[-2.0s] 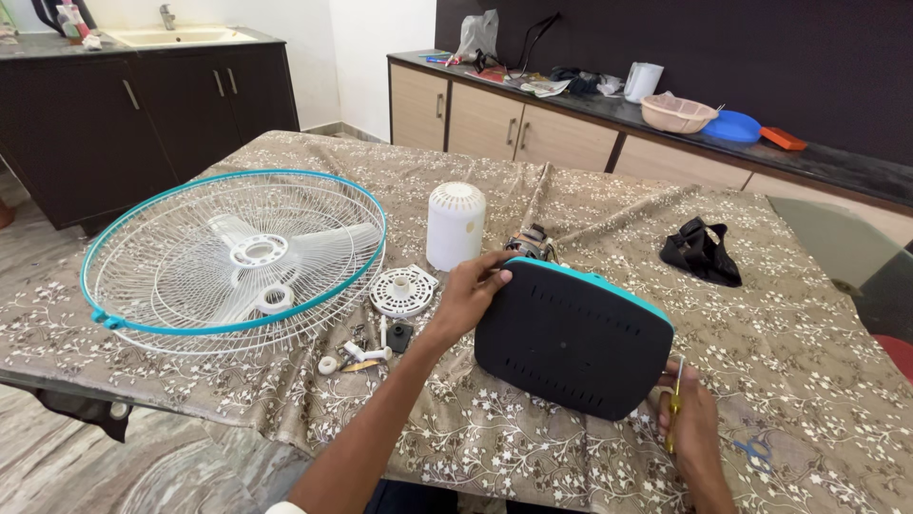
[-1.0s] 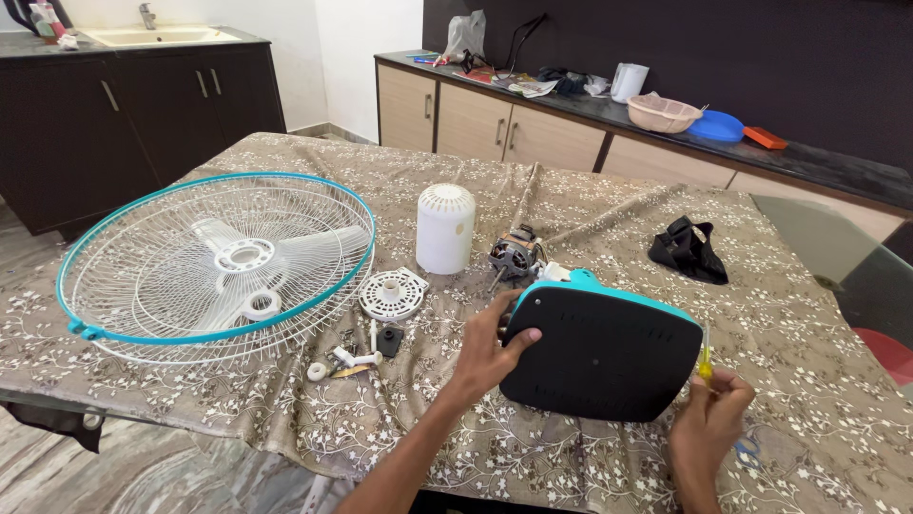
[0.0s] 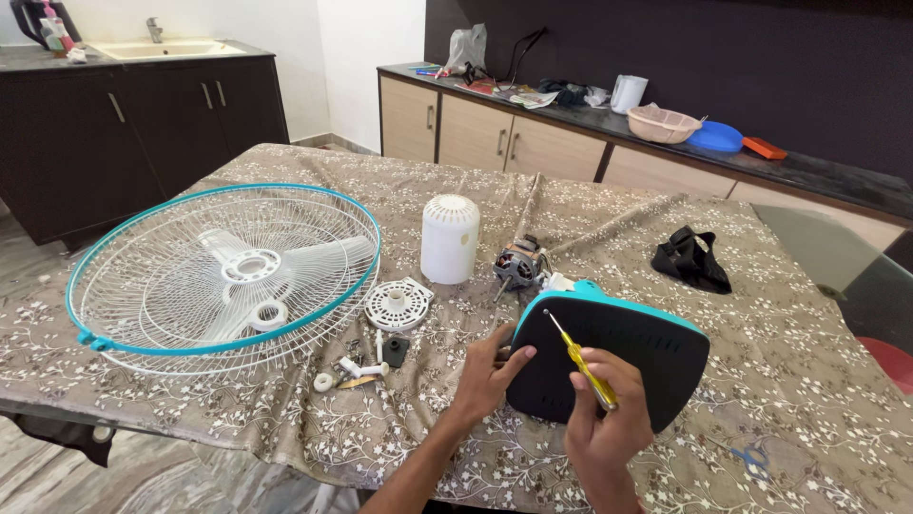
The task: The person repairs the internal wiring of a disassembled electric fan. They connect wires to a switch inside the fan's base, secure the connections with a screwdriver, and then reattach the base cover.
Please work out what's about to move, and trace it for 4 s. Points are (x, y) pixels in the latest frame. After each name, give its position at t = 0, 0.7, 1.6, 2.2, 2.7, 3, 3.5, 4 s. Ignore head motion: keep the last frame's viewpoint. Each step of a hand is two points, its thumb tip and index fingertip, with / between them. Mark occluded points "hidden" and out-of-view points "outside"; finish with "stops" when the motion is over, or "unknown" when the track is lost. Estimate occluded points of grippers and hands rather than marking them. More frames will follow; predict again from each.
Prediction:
yellow screwdriver: (581, 361) (562, 345) (557, 350) (555, 349) (562, 354) stops
left hand: (532, 348)/(524, 334) (533, 351)/(525, 328) (544, 377)/(530, 329) stops
right hand: (576, 368)/(595, 364) (550, 359)/(557, 356) (558, 383)/(558, 357) (554, 377)/(545, 364) (545, 382)/(551, 357) (540, 370)/(551, 356) (548, 376)/(565, 359) (533, 363)/(568, 347)

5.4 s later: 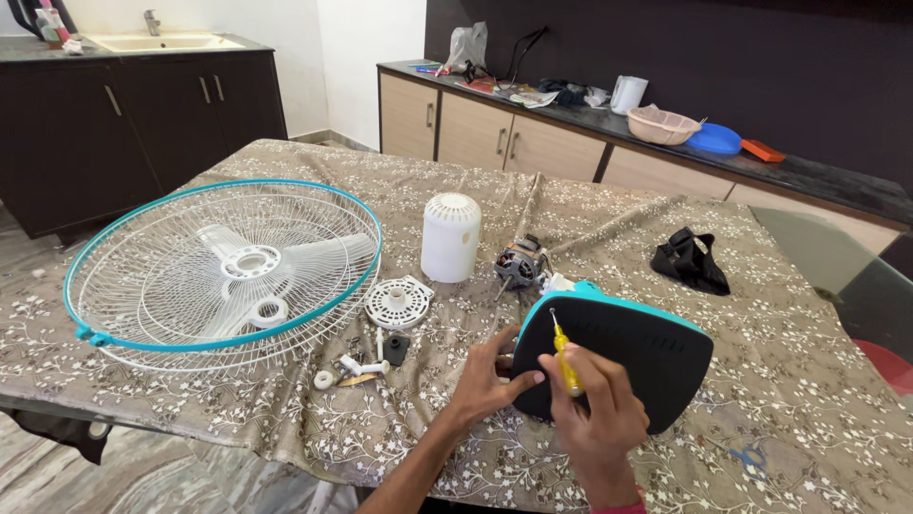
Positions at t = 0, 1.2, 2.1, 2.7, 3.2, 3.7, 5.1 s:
yellow screwdriver: (565, 356) (565, 358) (562, 340) (562, 354) (562, 354) (563, 356) (582, 403)
left hand: (545, 377)/(529, 329) (544, 379)/(527, 333) (543, 379)/(530, 334) (544, 375)/(531, 332) (544, 375)/(531, 334) (545, 379)/(532, 335) (343, 336)/(341, 350)
right hand: (544, 361)/(570, 355) (548, 359)/(577, 362) (562, 366)/(560, 343) (555, 366)/(562, 360) (553, 367)/(565, 361) (551, 376)/(566, 365) (610, 392)/(600, 389)

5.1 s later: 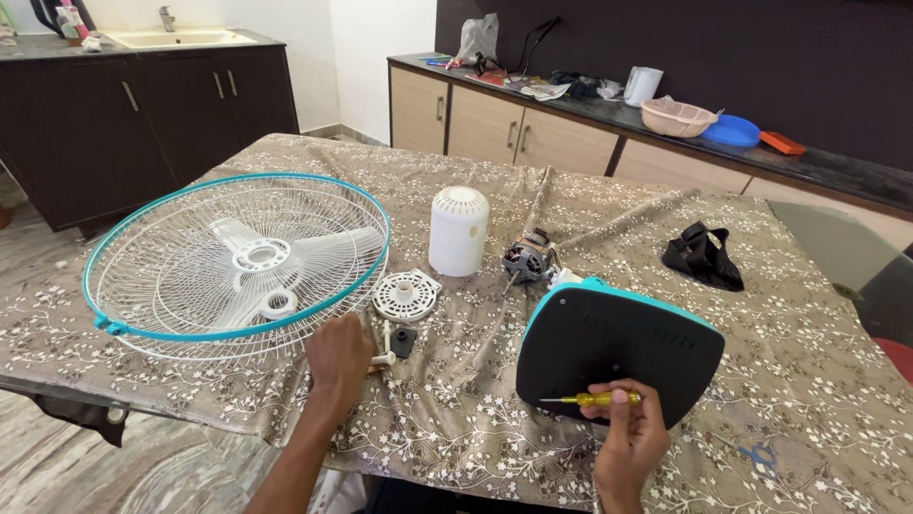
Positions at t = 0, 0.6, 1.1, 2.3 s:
yellow screwdriver: (592, 398) (597, 426) (587, 433) (579, 431)
left hand: (354, 330)/(352, 343) (523, 402)/(517, 399) (533, 399)/(521, 394) (521, 395)/(522, 353)
right hand: (620, 388)/(610, 385) (596, 430)/(610, 420) (585, 437)/(592, 429) (578, 435)/(590, 425)

